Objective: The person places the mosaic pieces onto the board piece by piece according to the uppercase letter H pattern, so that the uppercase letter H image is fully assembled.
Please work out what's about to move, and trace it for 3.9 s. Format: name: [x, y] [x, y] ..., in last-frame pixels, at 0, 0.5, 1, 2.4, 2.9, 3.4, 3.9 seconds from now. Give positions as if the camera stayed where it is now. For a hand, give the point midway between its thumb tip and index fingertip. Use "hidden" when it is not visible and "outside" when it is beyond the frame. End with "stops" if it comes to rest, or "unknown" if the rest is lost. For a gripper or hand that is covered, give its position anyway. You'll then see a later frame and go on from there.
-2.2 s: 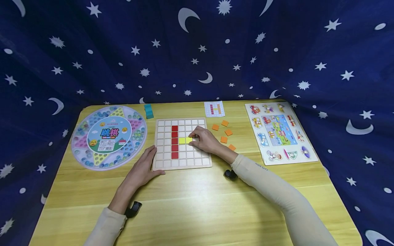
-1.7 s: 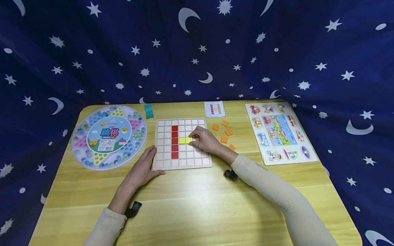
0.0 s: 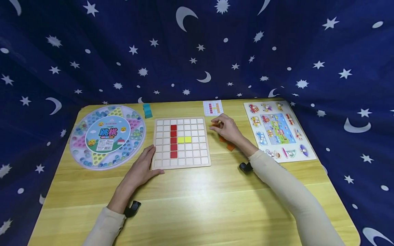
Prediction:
orange square mosaic tile: [214, 126] [214, 126] [215, 126] [215, 126] [215, 125] [203, 125] [194, 127]
right hand: [215, 125] [220, 125] [220, 127] [220, 127] [220, 126] [208, 125] [198, 128]

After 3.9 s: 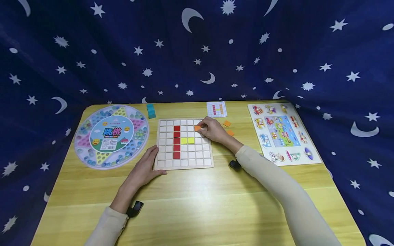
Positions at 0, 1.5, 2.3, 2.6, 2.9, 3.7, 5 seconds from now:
right hand: [202, 129] [202, 128] [202, 128] [213, 122] [225, 120] [232, 124] [231, 124]

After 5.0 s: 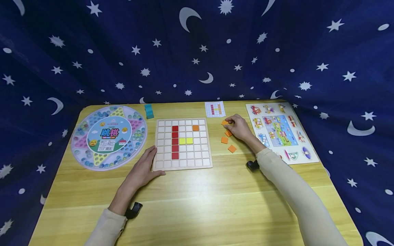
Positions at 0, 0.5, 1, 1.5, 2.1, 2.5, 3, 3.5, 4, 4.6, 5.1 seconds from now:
orange square mosaic tile: [225, 123] [224, 123] [225, 123] [222, 123] [202, 129] [197, 134] stops
right hand: [230, 123] [229, 123] [230, 123] [227, 123] [207, 130] [200, 135] [200, 135] [200, 134] [199, 134] [208, 132] [227, 130]

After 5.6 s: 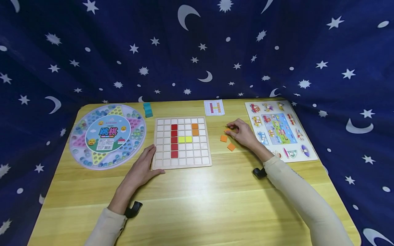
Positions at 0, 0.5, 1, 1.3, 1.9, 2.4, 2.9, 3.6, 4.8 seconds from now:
orange square mosaic tile: [227, 131] [227, 130] [228, 131] [228, 131] [227, 132] [226, 130] [225, 127] [206, 131] [196, 139]
right hand: [231, 129] [231, 130] [231, 131] [232, 132] [231, 132] [231, 131] [230, 128] [210, 133] [200, 141]

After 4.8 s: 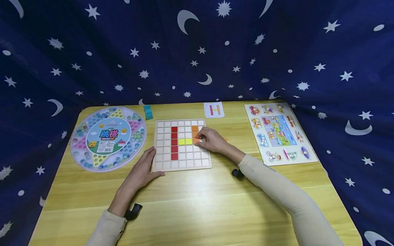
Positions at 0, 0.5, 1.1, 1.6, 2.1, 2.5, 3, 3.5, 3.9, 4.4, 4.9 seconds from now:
right hand: [199, 142] [200, 143] [199, 142] [203, 141] [215, 137] [226, 137] [228, 141] [228, 142] [228, 141] [228, 140] [225, 139]

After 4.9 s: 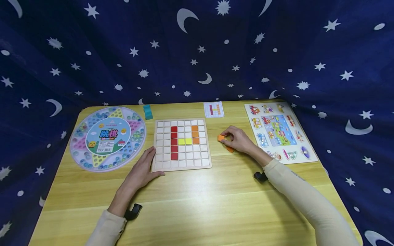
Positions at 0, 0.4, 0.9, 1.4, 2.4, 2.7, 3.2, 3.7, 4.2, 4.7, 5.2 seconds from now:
orange square mosaic tile: [221, 137] [213, 137] [201, 142] [196, 145] stops
right hand: [225, 139] [218, 139] [205, 143] [199, 147] [200, 148] [200, 150] [200, 149] [200, 149] [214, 142] [230, 144] [234, 149]

